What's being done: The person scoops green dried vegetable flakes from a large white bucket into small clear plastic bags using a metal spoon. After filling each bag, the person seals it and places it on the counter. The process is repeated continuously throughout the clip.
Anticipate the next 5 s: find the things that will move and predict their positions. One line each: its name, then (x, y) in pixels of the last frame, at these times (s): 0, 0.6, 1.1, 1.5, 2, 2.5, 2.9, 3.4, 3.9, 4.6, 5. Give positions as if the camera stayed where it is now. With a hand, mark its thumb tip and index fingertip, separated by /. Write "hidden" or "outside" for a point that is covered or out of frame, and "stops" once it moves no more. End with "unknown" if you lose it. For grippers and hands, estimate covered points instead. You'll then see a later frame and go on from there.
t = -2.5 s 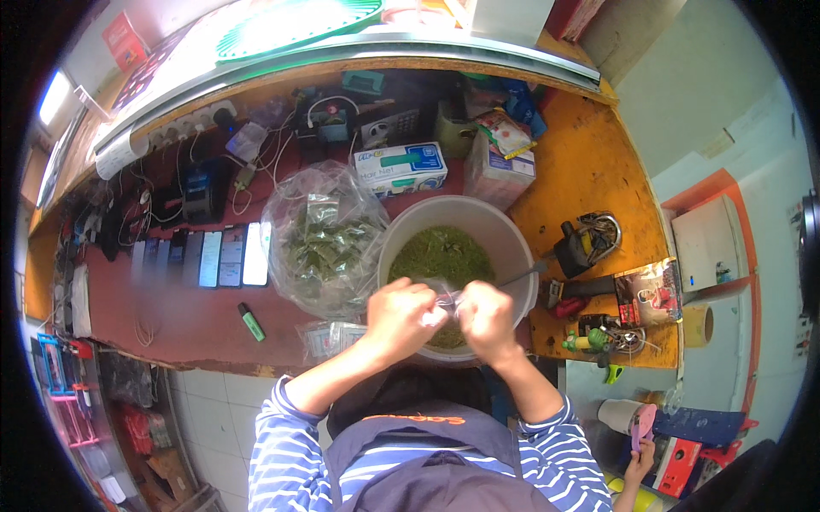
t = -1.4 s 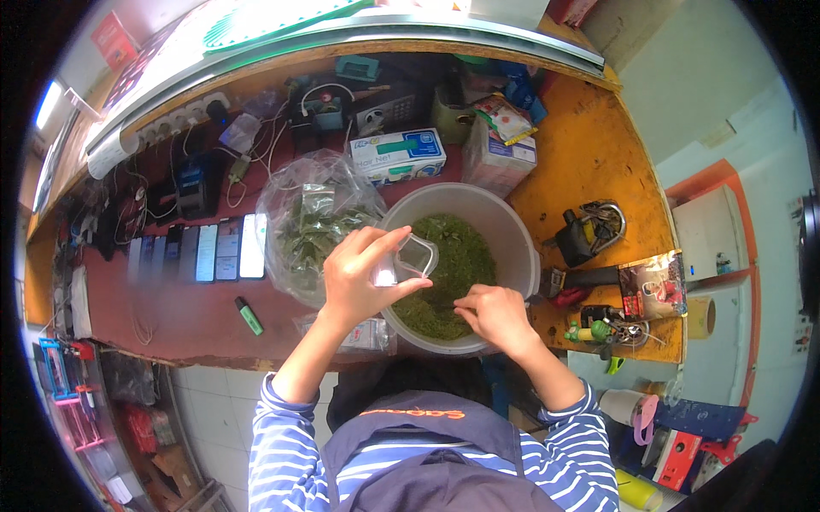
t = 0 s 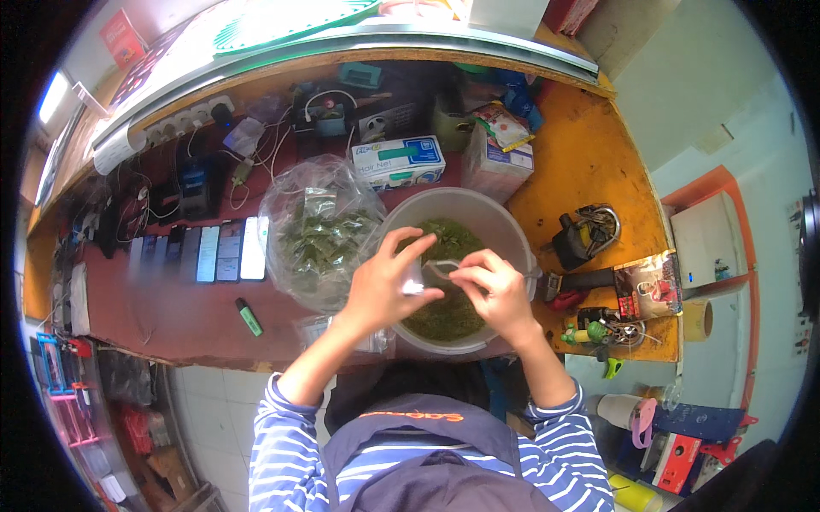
metal spoon: (528, 275) (528, 275) (528, 275) (528, 275) (528, 275) (528, 275) (528, 275) (528, 275) (528, 275) (438, 304) (482, 279)
small clear zip bag: (439, 273) (440, 291) (423, 290) (420, 294) hidden hidden hidden hidden hidden hidden hidden
small clear zip bag: hidden hidden hidden hidden hidden (460, 254) (444, 276) (440, 283) (455, 302) (394, 262) (396, 255)
bunch of empty zip bags: (411, 283) (407, 298) (375, 292) (386, 302) (379, 293) (372, 286) (419, 302) (423, 312) (436, 311) (367, 282) (366, 274)
left hand: (439, 292)/(431, 256) (438, 284)/(435, 279) (412, 284)/(412, 274) (414, 284)/(411, 279) (378, 242)/(382, 226) (414, 279)/(410, 276) (446, 301)/(443, 306) (439, 300)/(426, 305) (454, 314)/(456, 276) (408, 283)/(386, 230) (409, 274)/(389, 225)
right hand: (453, 288)/(450, 276) (444, 291)/(447, 290) (435, 288)/(437, 279) (428, 294)/(432, 287) (418, 283)/(425, 267) (471, 278)/(475, 276) (443, 308)/(453, 306) (459, 291)/(467, 298) (467, 310)/(464, 296) (446, 310)/(445, 303) (488, 287)/(494, 283)

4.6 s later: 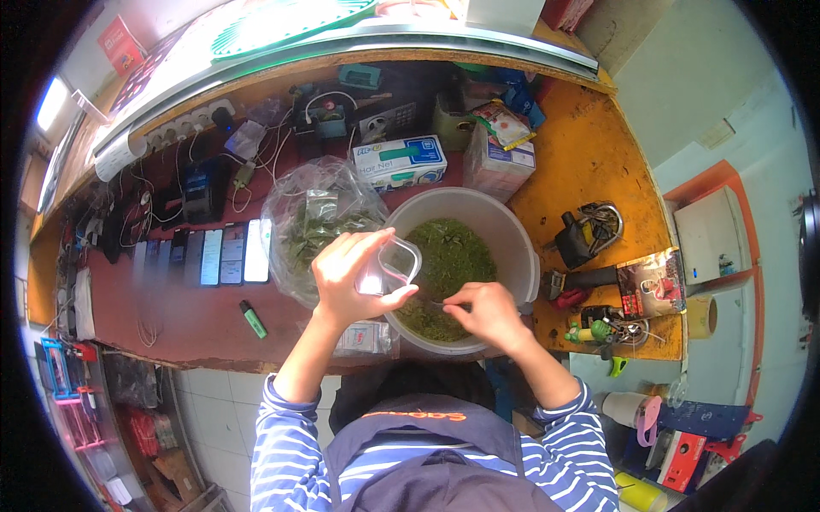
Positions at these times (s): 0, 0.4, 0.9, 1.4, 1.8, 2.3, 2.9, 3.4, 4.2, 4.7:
metal spoon: (442, 305) (486, 279) (507, 264) (521, 267) (521, 267) (521, 267) (521, 267) (521, 267) (468, 293) (470, 297)
small clear zip bag: (397, 262) (400, 255) (442, 266) (439, 288) (447, 288) hidden hidden hidden hidden hidden
small clear zip bag: hidden hidden hidden hidden hidden hidden (447, 256) (442, 278) (401, 250) (395, 244)
bunch of empty zip bags: (370, 283) (369, 274) (421, 280) (396, 279) (411, 293) (417, 296) (425, 300) (425, 304) (372, 272) (370, 266)
left hand: (412, 283)/(389, 230) (413, 274)/(393, 225) (448, 284)/(432, 244) (430, 283)/(430, 271) (443, 283)/(443, 280) (378, 232)/(380, 216) (456, 296)/(448, 289) (441, 296)/(427, 293) (409, 271)/(399, 228) (411, 266)/(387, 216)
right hand: (450, 310)/(449, 303) (492, 286)/(498, 282) (523, 282)/(534, 277) (463, 281)/(465, 272) (455, 289)/(457, 286) (443, 272)/(451, 261) (450, 296)/(457, 295) (467, 279)/(474, 294) (478, 292)/(471, 287) (476, 302)/(478, 295)

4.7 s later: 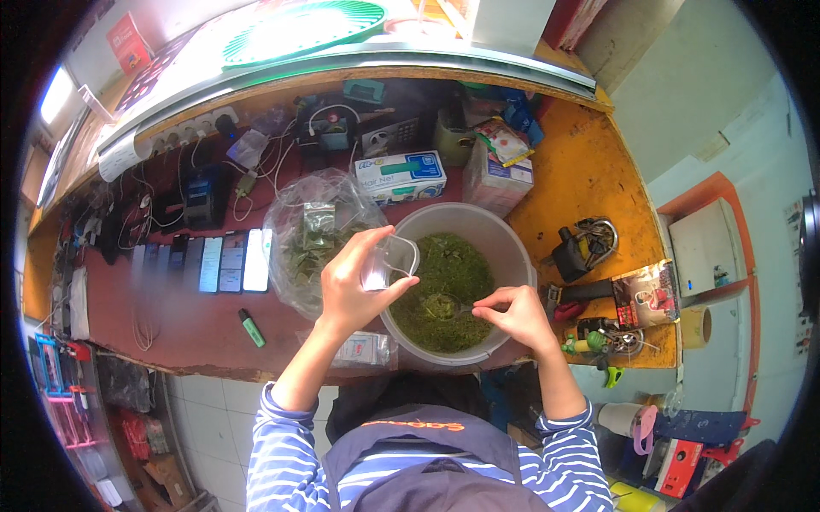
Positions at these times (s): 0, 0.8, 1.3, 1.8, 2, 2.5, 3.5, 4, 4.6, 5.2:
metal spoon: (469, 310) (500, 292) (486, 271) (486, 271) (486, 271) (486, 271) (486, 271) (486, 271) (458, 296) (469, 300)
small clear zip bag: (397, 257) (434, 272) (439, 304) (421, 291) hidden hidden hidden hidden hidden hidden
small clear zip bag: hidden hidden hidden hidden hidden (454, 287) (443, 277) (445, 316) (389, 263) (392, 259)
bunch of empty zip bags: (373, 278) (415, 287) (396, 292) (361, 298) (327, 243) (390, 288) (405, 301) (412, 306) (361, 281) (366, 278)
left hand: (412, 278)/(390, 229) (444, 291)/(427, 250) (430, 289)/(432, 284) (387, 270)/(386, 267) (348, 235)/(339, 213) (420, 281)/(428, 272) (453, 304)/(440, 311) (438, 318)/(435, 283) (401, 287)/(385, 234) (408, 279)/(387, 226)
right hand: (474, 315)/(476, 308) (509, 298)/(518, 287) (462, 298)/(464, 288) (469, 299)/(472, 300) (464, 287)/(467, 283) (476, 281)/(476, 274) (453, 305)/(457, 310) (469, 313)/(469, 309) (467, 299)/(459, 294) (480, 303)/(483, 299)

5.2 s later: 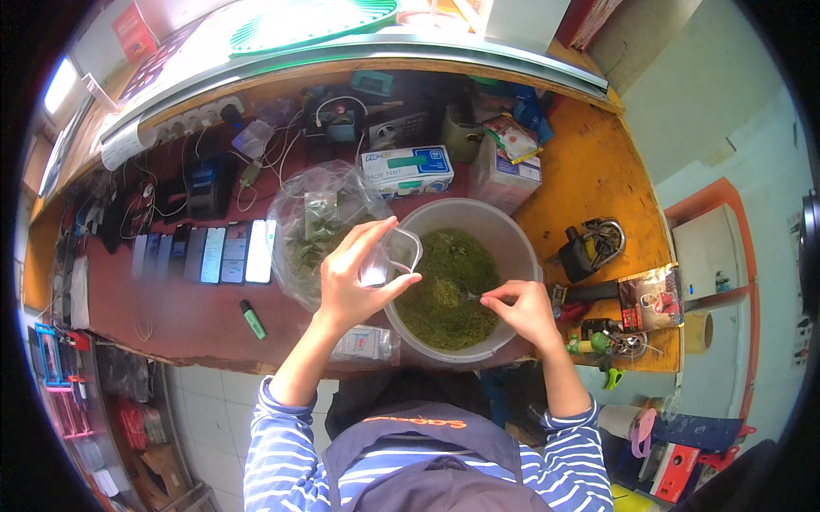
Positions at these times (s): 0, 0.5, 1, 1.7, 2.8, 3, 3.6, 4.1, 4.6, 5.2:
metal spoon: (475, 297) (504, 282) (521, 266) (521, 266) (521, 266) (521, 266) (521, 266) (521, 266) (469, 295) (476, 307)
small clear zip bag: (398, 253) (449, 277) (445, 297) (420, 299) hidden hidden hidden hidden hidden hidden
small clear zip bag: hidden hidden hidden hidden (447, 306) (439, 275) (428, 284) (449, 300) (411, 264) (411, 258)
bunch of empty zip bags: (372, 273) (431, 288) (409, 293) (364, 295) (405, 302) (412, 303) (436, 315) (422, 294) (384, 279) (386, 275)
left hand: (414, 275)/(395, 220) (458, 300)/(448, 251) (438, 297)/(440, 277) (391, 271)/(390, 264) (435, 282)/(451, 260) (442, 301)/(439, 291) (445, 311)/(434, 311) (438, 302)/(439, 276) (420, 288)/(414, 238) (423, 283)/(408, 234)
right hand: (485, 300)/(488, 296) (520, 296)/(526, 285) (460, 298)/(460, 290) (470, 309)/(472, 311) (478, 282)/(479, 275) (465, 300)/(469, 298) (451, 304)/(459, 306) (473, 311)/(467, 299) (476, 301)/(466, 294) (482, 309)/(481, 300)

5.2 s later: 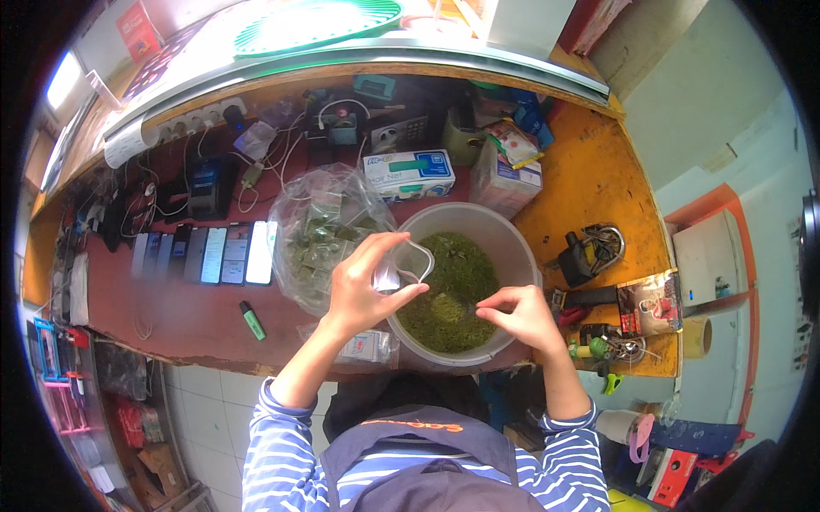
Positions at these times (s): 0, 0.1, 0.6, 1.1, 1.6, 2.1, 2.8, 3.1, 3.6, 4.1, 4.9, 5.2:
metal spoon: (475, 311) (488, 298) (515, 280) (502, 273) (502, 273) (502, 273) (502, 273) (502, 273) (502, 273) (463, 298) (499, 290) (510, 283)
small clear zip bag: (410, 262) (415, 274) (438, 274) (444, 302) (444, 311) hidden hidden hidden hidden hidden hidden hidden
small clear zip bag: hidden hidden hidden hidden hidden hidden (448, 276) (435, 295) (449, 307) (417, 275) (420, 274) (446, 281)
bunch of empty zip bags: (386, 279) (391, 286) (419, 286) (399, 288) (406, 310) (413, 311) (421, 311) (435, 321) (415, 298) (392, 289) (395, 287) (429, 290)
left hand: (422, 287)/(408, 238) (424, 296)/(413, 250) (449, 298)/(433, 253) (432, 290)/(434, 285) (437, 302)/(436, 298) (402, 256)/(404, 233) (447, 312)/(444, 302) (450, 316)/(436, 317) (433, 301)/(432, 277) (427, 293)/(417, 247) (428, 295)/(419, 250) (455, 299)/(443, 258)
right hand: (481, 313)/(480, 304) (492, 303)/(493, 295) (519, 297)/(528, 287) (459, 298)/(461, 289) (455, 308)/(458, 307) (442, 281)/(448, 271) (443, 312)/(448, 312) (451, 311)/(454, 322) (472, 320)/(466, 303) (469, 301)/(460, 298) (508, 303)/(515, 297) (529, 299)/(537, 297)

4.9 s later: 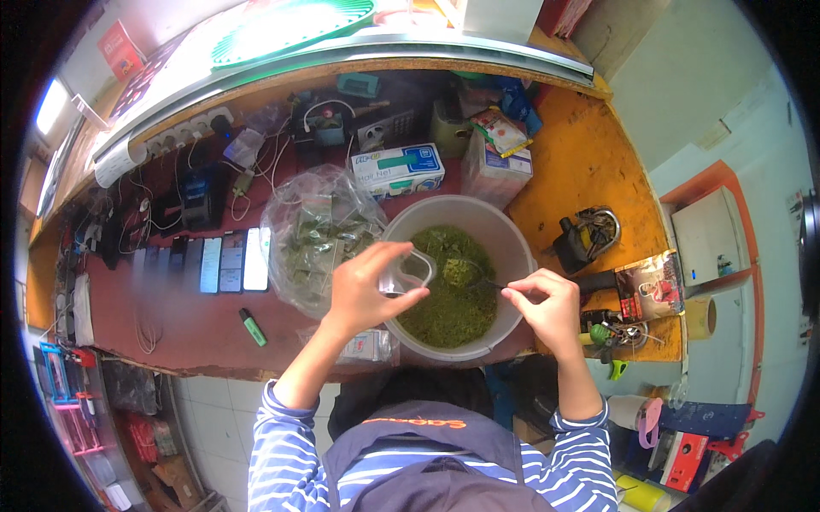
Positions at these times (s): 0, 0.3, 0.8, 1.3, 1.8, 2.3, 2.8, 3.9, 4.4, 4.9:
metal spoon: (489, 282) (496, 274) (492, 274) (492, 274) (492, 274) (492, 274) (492, 274) hidden (454, 294) (464, 303)
small clear zip bag: (413, 270) (440, 276) (438, 292) (443, 299) hidden hidden hidden hidden hidden hidden
small clear zip bag: hidden hidden hidden hidden hidden (433, 276) (457, 270) (433, 281) (395, 262) (398, 257)
bunch of empty zip bags: (388, 284) (423, 285) (398, 288) (410, 305) (394, 276) (420, 314) (432, 312) (412, 294) (365, 282) (366, 276)
left hand: (422, 290)/(410, 246) (450, 293)/(435, 253) (429, 289)/(427, 274) (437, 293)/(436, 288) (404, 267)/(408, 246) (446, 305)/(441, 296) (453, 305)/(443, 303) (436, 300)/(436, 267) (407, 285)/(390, 228) (409, 280)/(391, 229)
right hand: (504, 294)/(511, 288) (524, 289)/(532, 286) (456, 293)/(456, 286) (448, 300)/(451, 296) (427, 292)/(433, 277) (449, 306)/(456, 304) (445, 306)/(450, 310) (466, 281)/(462, 270) (462, 303)/(456, 298) (483, 304)/(484, 298)

